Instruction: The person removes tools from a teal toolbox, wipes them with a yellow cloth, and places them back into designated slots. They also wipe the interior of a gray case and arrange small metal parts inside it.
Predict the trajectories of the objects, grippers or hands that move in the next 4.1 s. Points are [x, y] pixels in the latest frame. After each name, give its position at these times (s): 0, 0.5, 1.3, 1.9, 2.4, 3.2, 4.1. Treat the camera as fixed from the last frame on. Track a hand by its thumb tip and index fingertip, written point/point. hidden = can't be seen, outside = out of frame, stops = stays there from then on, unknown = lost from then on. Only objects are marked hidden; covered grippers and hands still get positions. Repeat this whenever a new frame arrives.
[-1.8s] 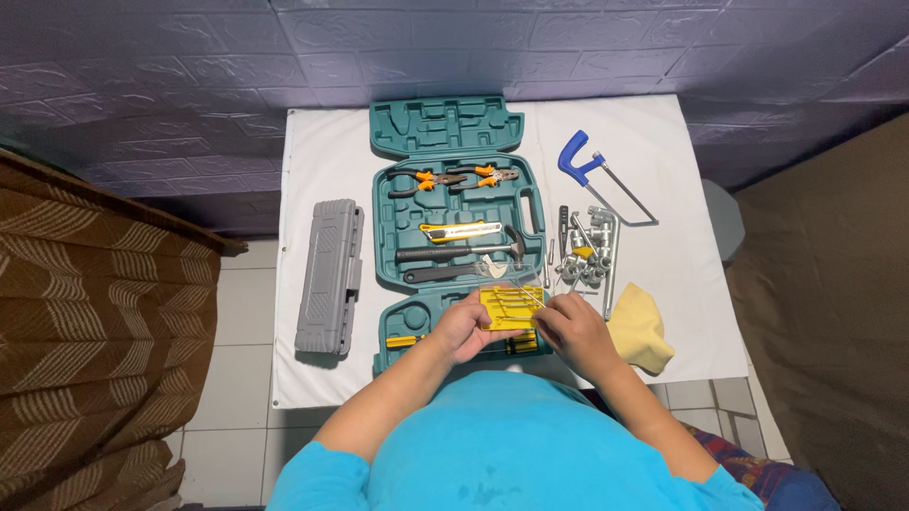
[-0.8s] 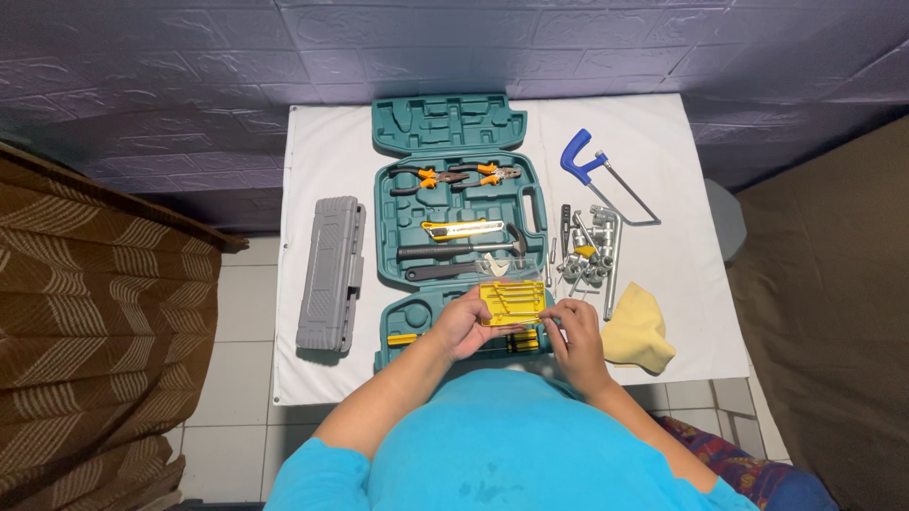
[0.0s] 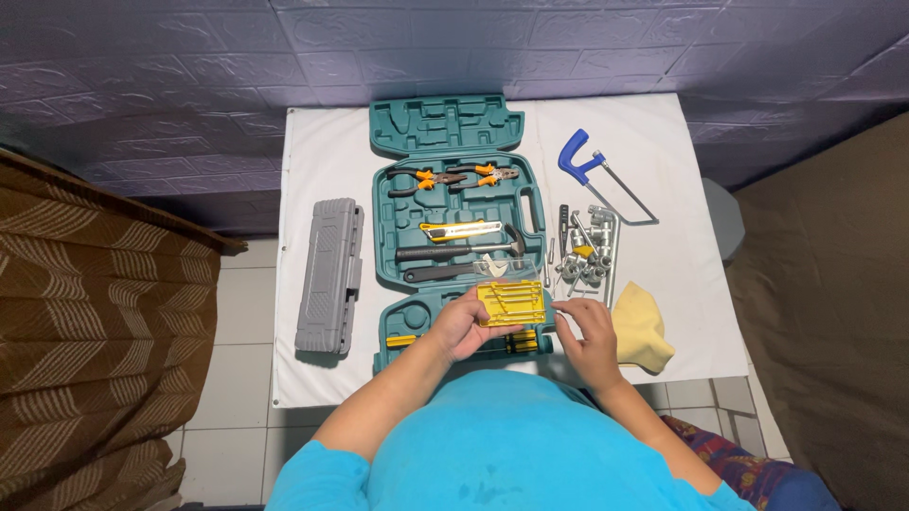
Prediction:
right hand: [559, 318]/[557, 306] [551, 318]/[553, 309] [553, 308]/[554, 303] [550, 309]/[552, 304] [544, 316]/[546, 307] [532, 320]/[528, 305] [568, 302]/[566, 280]

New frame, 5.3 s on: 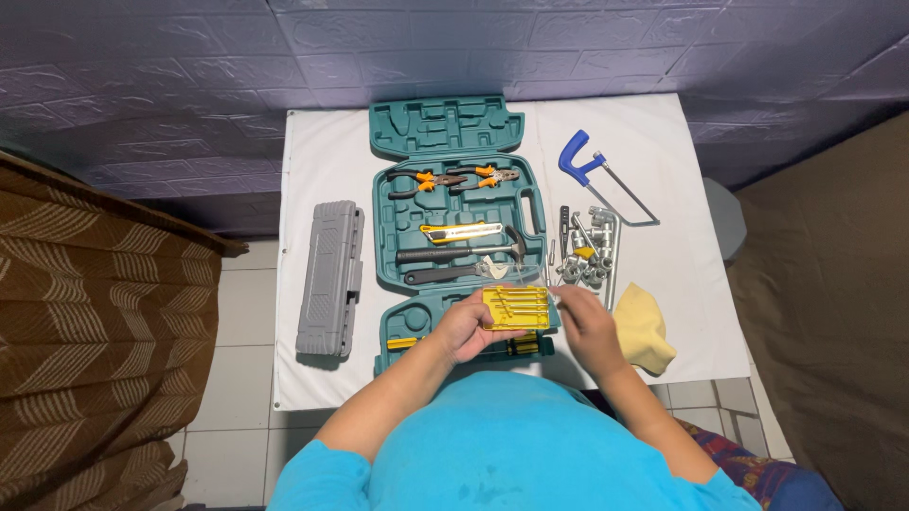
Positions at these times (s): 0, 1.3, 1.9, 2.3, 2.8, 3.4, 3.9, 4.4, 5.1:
small silver precision screwdriver: hidden hidden hidden hidden hidden [576, 275] [553, 297] [516, 310] hidden
left hand: [492, 319]/[513, 286] [492, 323]/[515, 287] [493, 320]/[515, 286] [483, 310]/[500, 276] [483, 311]/[499, 278] [480, 311]/[497, 278] [485, 312]/[502, 279] [486, 317]/[504, 281] [483, 302]/[504, 279]
right hand: [563, 306]/[556, 289] [530, 332]/[515, 307] [543, 316]/[545, 310] [592, 297]/[588, 288] [558, 303]/[555, 296] [582, 290]/[578, 274] [548, 304]/[549, 294] [517, 319]/[515, 307] [546, 322]/[539, 309]

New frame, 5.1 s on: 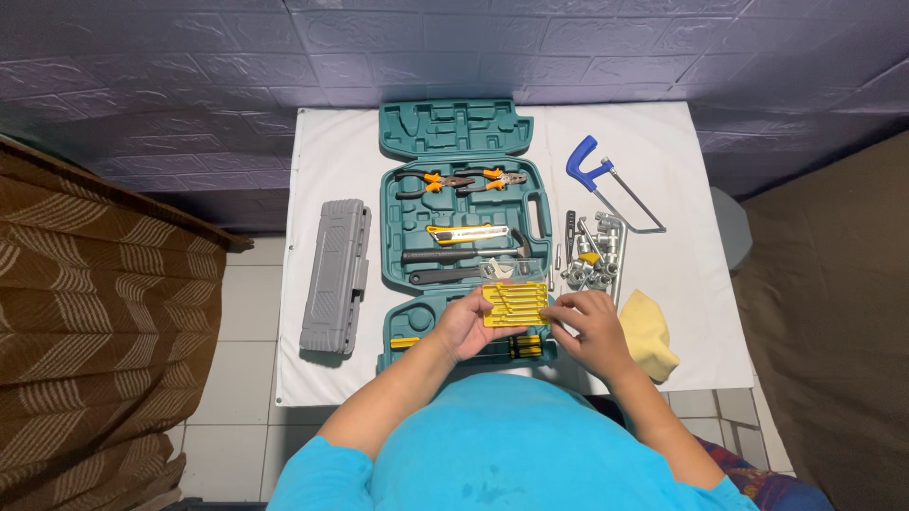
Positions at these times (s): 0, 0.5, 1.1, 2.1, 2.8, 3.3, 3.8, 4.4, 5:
yellow precision screwdriver case: [514, 305] [514, 307] [511, 308] [506, 311] [491, 307] [473, 312] stops
left hand: [489, 304]/[511, 281] [489, 303]/[510, 281] [491, 295]/[512, 286] [505, 328]/[505, 315] [463, 316]/[461, 306] [453, 319]/[451, 290] [457, 326]/[453, 295] [464, 309]/[461, 294] [493, 281]/[507, 288]
right hand: [552, 325]/[546, 312] [561, 312]/[559, 292] [546, 305]/[544, 290] [524, 326]/[520, 321] [513, 311]/[518, 294] [493, 318]/[496, 295] [498, 320]/[493, 298] [571, 222]/[574, 213] [565, 233]/[573, 219]

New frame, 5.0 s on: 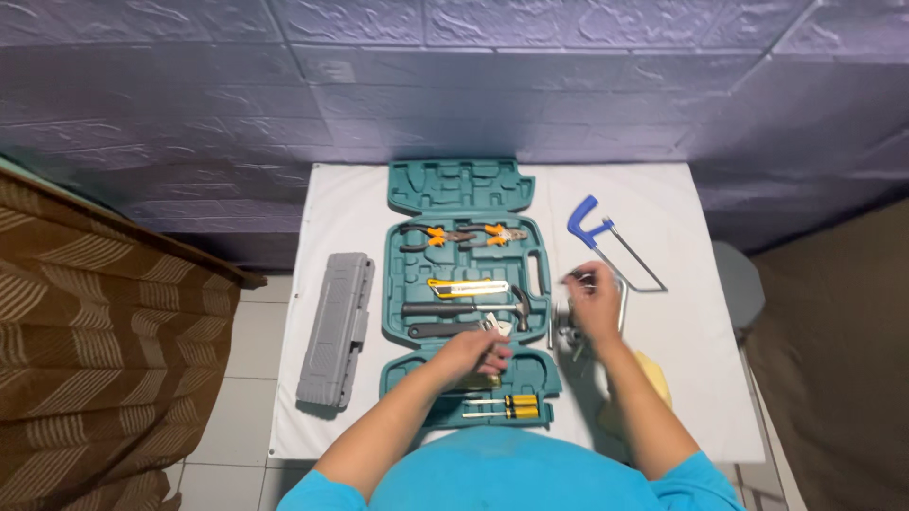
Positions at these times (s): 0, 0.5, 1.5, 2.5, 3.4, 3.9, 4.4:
yellow cloth: [650, 383] [632, 398] [529, 361] [471, 222] [460, 167] [527, 155] [528, 173]
black tester screwdriver: [575, 277] [495, 355] [497, 357] [470, 230] [474, 187] [469, 163] [468, 163]
left hand: [493, 333]/[507, 340] [491, 350]/[503, 343] [496, 353]/[505, 345] [475, 246]/[454, 231] [452, 198]/[457, 188] [457, 198]/[451, 165] [463, 195]/[450, 166]
right hand: [565, 289]/[573, 276] [630, 413]/[639, 369] [534, 325]/[529, 316] [492, 241]/[491, 228] [495, 188]/[477, 179] [489, 168]/[482, 165] [486, 181]/[480, 166]

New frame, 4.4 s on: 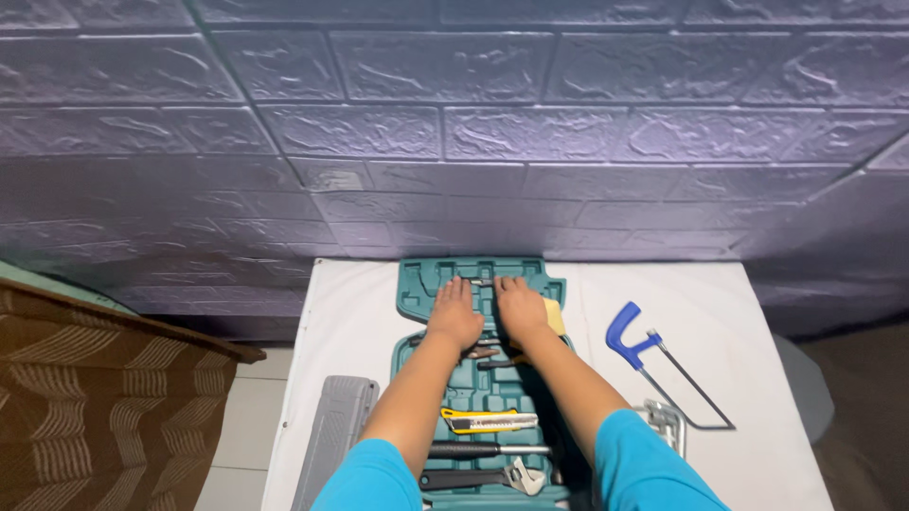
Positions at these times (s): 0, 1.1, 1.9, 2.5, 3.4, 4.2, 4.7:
yellow cloth: [554, 317] outside [593, 482] [593, 428] outside outside outside
clear tester screwdriver with red cap: [588, 460] [588, 460] [588, 460] [593, 392] [532, 507] [511, 504] [496, 502]
left hand: [477, 315]/[462, 279] outside outside outside/[522, 505] outside/[542, 503] [503, 474]/[509, 460] [491, 481]/[496, 474]
right hand: [503, 301]/[496, 281] outside [605, 494]/[605, 486] [591, 400]/[599, 398] outside outside outside

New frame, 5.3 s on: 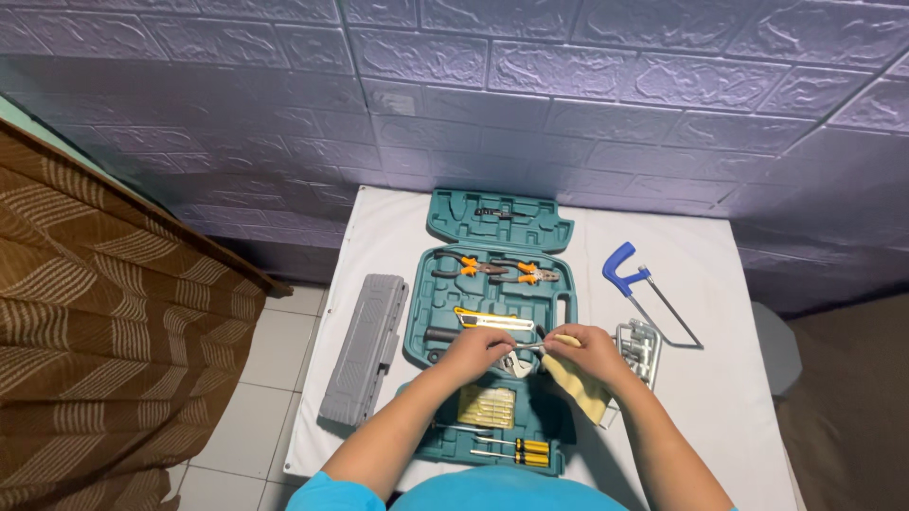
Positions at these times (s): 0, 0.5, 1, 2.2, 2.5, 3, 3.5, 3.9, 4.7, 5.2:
yellow cloth: [575, 380] [551, 277] [545, 272] [543, 275] [535, 301] [633, 323] [637, 318] [612, 294] [524, 391] [566, 351]
blue-handled hacksaw: [645, 292] [645, 292] [645, 292] [645, 292] [645, 292] [639, 280] [600, 278] [547, 321] [524, 305] [528, 340]
clear tester screwdriver with red cap: [527, 345] [510, 241] [508, 243] [510, 238] [509, 238] [500, 235] stops
left hand: [510, 350]/[513, 344] [481, 279]/[476, 248] [491, 261]/[481, 237] [490, 266]/[483, 235] [495, 263]/[485, 233] [502, 331]/[504, 303] [539, 321]/[525, 272] [520, 309]/[529, 324] [483, 309]/[493, 322] [486, 334]/[497, 351]
right hand: [549, 346]/[548, 344] [544, 245]/[541, 247] [535, 244]/[539, 246] [501, 262]/[501, 238] [532, 259]/[527, 241] [642, 297]/[642, 298] [621, 291]/[617, 283] [614, 288]/[637, 255] [534, 393]/[518, 361] [571, 374]/[560, 344]

